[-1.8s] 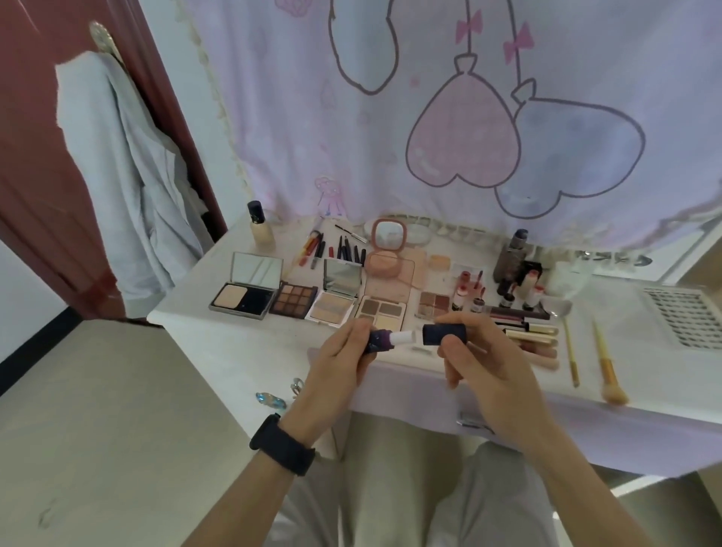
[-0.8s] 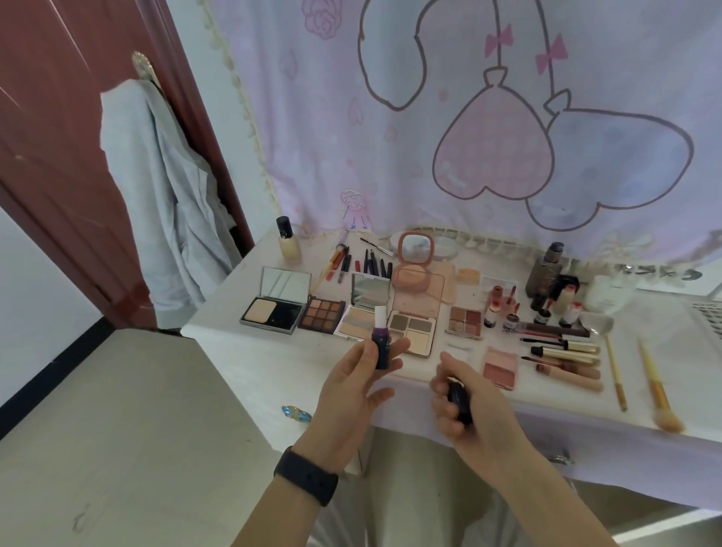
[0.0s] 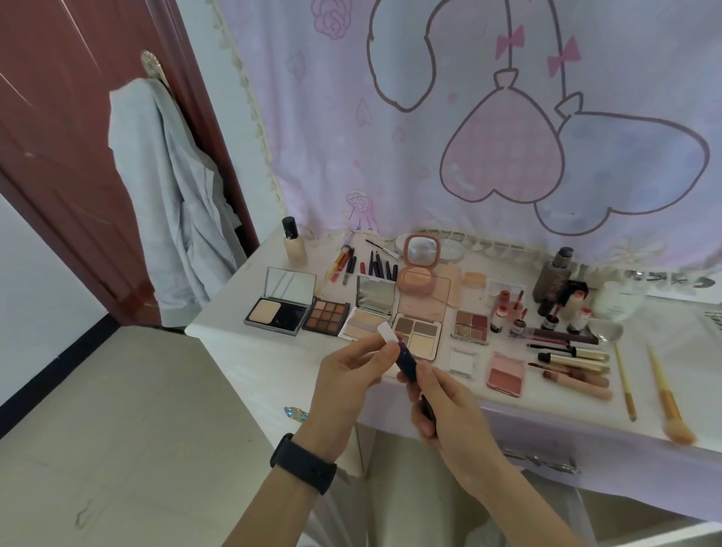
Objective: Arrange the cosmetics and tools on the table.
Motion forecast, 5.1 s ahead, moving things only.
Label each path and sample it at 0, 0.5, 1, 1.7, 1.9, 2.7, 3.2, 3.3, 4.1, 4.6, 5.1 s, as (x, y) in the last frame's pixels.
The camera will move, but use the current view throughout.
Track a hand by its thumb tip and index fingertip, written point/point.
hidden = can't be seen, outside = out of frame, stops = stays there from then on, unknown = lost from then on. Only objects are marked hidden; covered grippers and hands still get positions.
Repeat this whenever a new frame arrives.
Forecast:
small purple bottle with white nozzle: (399, 351) (375, 338) (311, 322) (257, 289) (230, 262) (246, 270) (241, 272) stops
dark navy bottle cap: (426, 408) (396, 391) (337, 360) (307, 324) (300, 316) (266, 237) (262, 246) (261, 254) (260, 271) stops
beige foundation bottle: (294, 249) (294, 249) (294, 249) (294, 249) (294, 249) (294, 249) (294, 249) (294, 249) (294, 249) (292, 249) (306, 237)
black foundation cap with applicator wand: (290, 227) (290, 227) (290, 227) (290, 227) (290, 227) (290, 227) hidden hidden hidden (290, 227) (312, 210)
left hand: (394, 344)/(401, 333) (374, 343)/(377, 327) (305, 317)/(313, 321) (259, 296)/(263, 290) (234, 266)/(239, 267) (252, 276)/(247, 270) (248, 277)/(240, 271) (248, 278)/(241, 271) (244, 279)/(239, 274) (239, 288)/(229, 266) (224, 264)/(195, 244)
right hand: (420, 365)/(395, 379) (391, 347)/(369, 373) (326, 326)/(312, 349) (273, 303)/(260, 314) (285, 302)/(277, 293) (262, 251)/(251, 231) (261, 248)/(258, 242) (258, 254)/(257, 243) (250, 248)/(250, 235) (284, 243)/(290, 232) (297, 225)/(306, 197)

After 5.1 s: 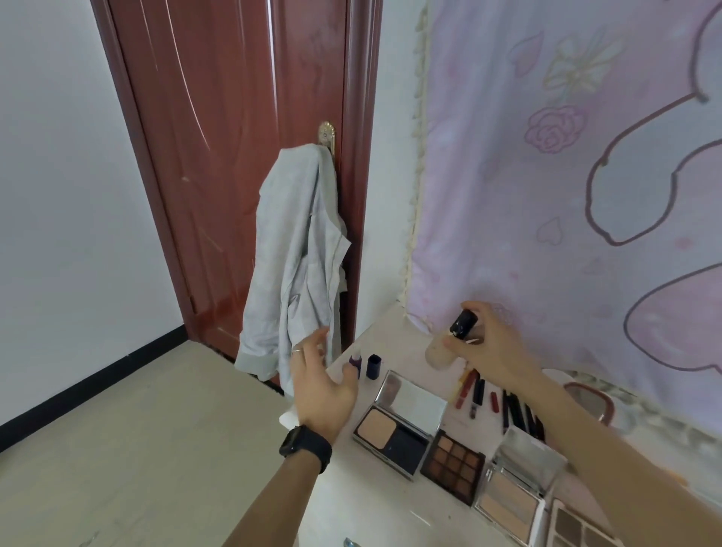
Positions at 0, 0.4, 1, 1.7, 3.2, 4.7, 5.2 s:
beige foundation bottle: (443, 350) (492, 373) (588, 450) (623, 490) (578, 502) (480, 367) (429, 314)
black foundation cap with applicator wand: (464, 324) (537, 346) (637, 422) (667, 466) (694, 473) (590, 384) (485, 329)
left hand: (349, 359)/(327, 328) (507, 397)/(481, 346) (598, 481)/(557, 405) (636, 511)/(584, 453) (593, 524)/(552, 466) (504, 376)/(476, 353) (441, 319)/(420, 321)
right hand: (443, 338)/(458, 306) (512, 364)/(532, 316) (676, 413)/(658, 411) (694, 457)/(656, 446) (715, 489)/(699, 464) (603, 410)/(585, 381) (481, 342)/(486, 314)

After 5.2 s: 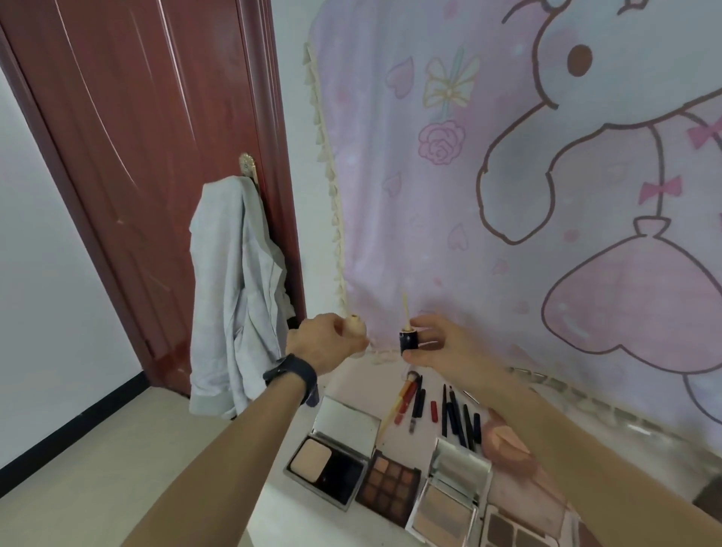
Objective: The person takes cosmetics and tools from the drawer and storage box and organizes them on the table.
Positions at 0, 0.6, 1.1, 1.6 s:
beige foundation bottle: (354, 333) (352, 353) stops
black foundation cap with applicator wand: (408, 341) (376, 374) (370, 372) (370, 374)
left hand: (366, 337)/(348, 341) (355, 353)/(336, 365) (353, 359)/(334, 361) (353, 365)/(333, 362)
right hand: (403, 355)/(408, 325) (368, 387)/(379, 359) (361, 384)/(373, 352) (359, 385)/(372, 356)

